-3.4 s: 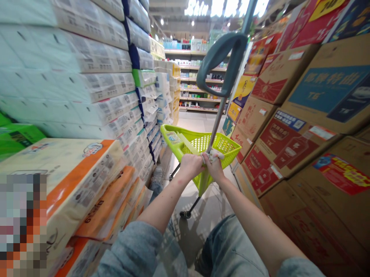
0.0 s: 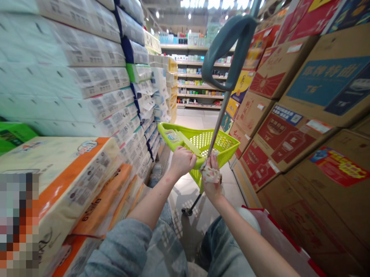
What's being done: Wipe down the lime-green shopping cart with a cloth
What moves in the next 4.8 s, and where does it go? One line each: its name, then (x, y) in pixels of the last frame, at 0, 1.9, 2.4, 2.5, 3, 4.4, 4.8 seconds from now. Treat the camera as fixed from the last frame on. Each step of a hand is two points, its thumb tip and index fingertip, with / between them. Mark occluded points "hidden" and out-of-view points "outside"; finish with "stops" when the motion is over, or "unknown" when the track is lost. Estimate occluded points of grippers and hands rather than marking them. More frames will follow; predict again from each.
patterned white cloth: (210, 171) (211, 148) (222, 151) (223, 149) (213, 148) (221, 154) (223, 154)
left hand: (195, 154)/(191, 164) (202, 146)/(205, 139) (191, 140)/(191, 138) (191, 141)/(191, 138) (188, 141)/(186, 136) (203, 146)/(197, 140) (205, 148)/(198, 140)
right hand: (202, 170)/(203, 159) (203, 154)/(205, 157) (214, 152)/(218, 160) (215, 151)/(218, 158) (213, 145)/(214, 147) (218, 152)/(222, 153) (223, 149)/(225, 153)

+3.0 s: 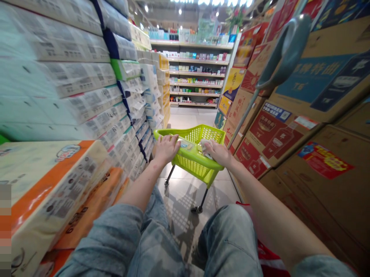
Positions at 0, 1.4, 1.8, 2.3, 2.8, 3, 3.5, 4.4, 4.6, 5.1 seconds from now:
lime-green shopping cart: (193, 152) (197, 151) (198, 151) (200, 151) (198, 152) (196, 152) (196, 152) (196, 151) (196, 150) (194, 148)
patterned white cloth: (206, 148) (214, 153) (216, 153) (224, 152) (222, 145) (205, 150) (219, 152) (227, 160) (221, 156) (210, 145)
left hand: (180, 142)/(178, 136) (195, 146)/(189, 140) (197, 148)/(190, 140) (197, 145)/(188, 149) (196, 145)/(190, 152) (195, 146)/(189, 153) (185, 148)/(178, 155) (194, 151)/(188, 157) (198, 151)/(192, 158) (202, 154)/(195, 159)
right hand: (206, 144)/(207, 147) (211, 151)/(215, 152) (216, 149)/(218, 152) (225, 147)/(222, 151) (224, 141)/(223, 147) (212, 145)/(212, 144) (223, 147)/(221, 148) (229, 161)/(231, 148) (228, 152)/(226, 142) (212, 141)/(211, 145)

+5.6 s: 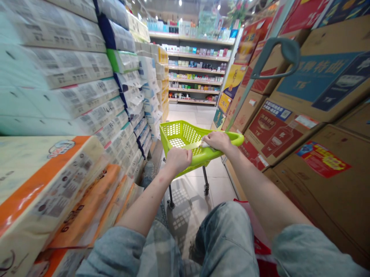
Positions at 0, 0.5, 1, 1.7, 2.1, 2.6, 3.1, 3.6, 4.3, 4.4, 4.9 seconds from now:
patterned white cloth: (205, 142) (204, 149) (207, 149) (213, 148) (214, 147) (211, 154) (209, 154) (216, 152) (213, 161) (213, 160) (217, 160)
left hand: (190, 150)/(185, 158) (193, 152)/(189, 160) (194, 152)/(191, 159) (196, 151)/(191, 159) (198, 151)/(193, 160) (200, 151)/(195, 159) (201, 150)/(196, 158) (212, 153)/(210, 158) (191, 151)/(191, 156) (193, 151)/(192, 156) (198, 152)/(196, 156)
right hand: (204, 137)/(207, 141) (202, 145)/(206, 146) (209, 143)/(209, 147) (216, 145)/(212, 143) (215, 143)/(211, 142) (215, 158)/(209, 152) (213, 158)/(207, 153) (219, 147)/(215, 153) (217, 157)/(212, 159) (215, 151)/(214, 159) (216, 162)/(217, 155)

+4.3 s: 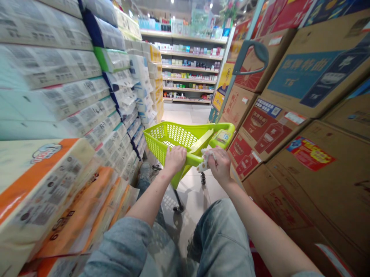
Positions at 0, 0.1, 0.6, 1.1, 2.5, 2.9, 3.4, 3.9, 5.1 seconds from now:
lime-green shopping cart: (184, 146) (183, 147) (185, 147) (186, 146) (185, 146) (186, 145) (187, 145) (189, 144) (191, 141)
patterned white cloth: (206, 160) (207, 159) (210, 159) (202, 159) (194, 156) (215, 151) (205, 150) (205, 144) (208, 143)
left hand: (185, 150)/(185, 155) (186, 150)/(186, 155) (192, 151)/(190, 155) (193, 151)/(191, 154) (185, 146)/(190, 151) (191, 150)/(192, 153) (192, 151)/(192, 153) (206, 150)/(203, 148) (207, 146)/(202, 146)
right hand: (210, 155)/(206, 157) (208, 150)/(208, 158) (210, 161)/(210, 154) (201, 159)/(204, 155) (198, 158)/(198, 155) (215, 152)/(217, 156) (208, 139)/(207, 147) (205, 143)/(204, 138) (216, 136)/(213, 132)

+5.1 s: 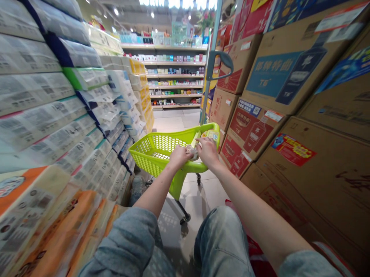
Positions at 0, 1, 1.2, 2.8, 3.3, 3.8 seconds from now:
patterned white cloth: (193, 152) (199, 152) (200, 149) (201, 135) (200, 145) (199, 158)
left hand: (193, 155)/(188, 155) (198, 157)/(199, 151) (201, 152)/(198, 143) (202, 139)/(201, 139) unknown
right hand: (199, 144)/(196, 140) (206, 137)/(209, 129) (205, 137)/(209, 129) (208, 142)/(210, 133) (206, 140)/(209, 133) (209, 139)/(208, 134)

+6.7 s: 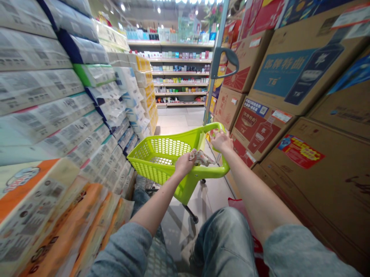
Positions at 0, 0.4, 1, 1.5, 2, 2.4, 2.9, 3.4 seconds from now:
patterned white cloth: (200, 158) (196, 153) (179, 164) (210, 166) (180, 164) (193, 169) (195, 172) (185, 184)
left hand: (196, 156)/(193, 159) (188, 155)/(190, 148) (180, 170)/(177, 161) (208, 180)/(213, 167) (175, 171)/(176, 160) (199, 182)/(192, 168) (197, 182)/(193, 170) (189, 186)/(188, 178)
right hand: (213, 136)/(213, 132) (209, 143)/(210, 137) (208, 143)/(210, 141) (209, 143)/(210, 142) (207, 143)/(209, 142) (208, 143)/(210, 142) (205, 142)/(205, 142) (198, 154)/(201, 160)

